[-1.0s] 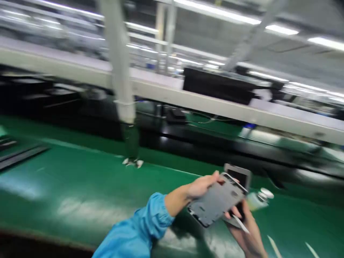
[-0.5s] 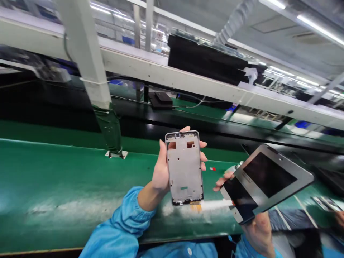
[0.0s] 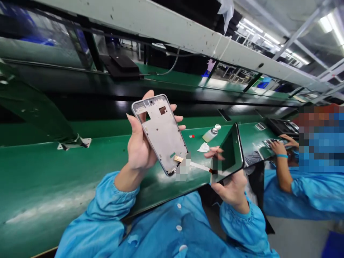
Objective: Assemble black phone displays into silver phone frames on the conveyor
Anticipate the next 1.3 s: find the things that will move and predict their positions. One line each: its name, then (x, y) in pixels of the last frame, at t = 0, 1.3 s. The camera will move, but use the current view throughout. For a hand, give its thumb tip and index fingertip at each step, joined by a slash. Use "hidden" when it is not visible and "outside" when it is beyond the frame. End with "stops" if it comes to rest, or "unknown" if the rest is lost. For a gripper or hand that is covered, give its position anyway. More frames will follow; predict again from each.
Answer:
silver phone frame: (160, 134) (191, 146)
black phone display: (228, 154) (195, 146)
left hand: (130, 104)/(151, 89) (192, 144)/(186, 122)
right hand: (207, 187)/(215, 150) (188, 173)/(192, 136)

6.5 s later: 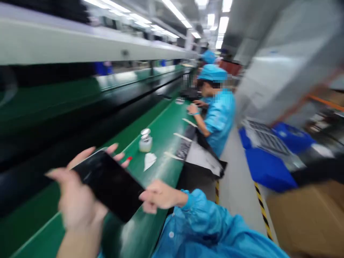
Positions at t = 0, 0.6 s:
silver phone frame: (108, 186) (72, 200)
black phone display: (109, 185) (73, 199)
right hand: (135, 204)/(150, 212) (99, 222)/(136, 224)

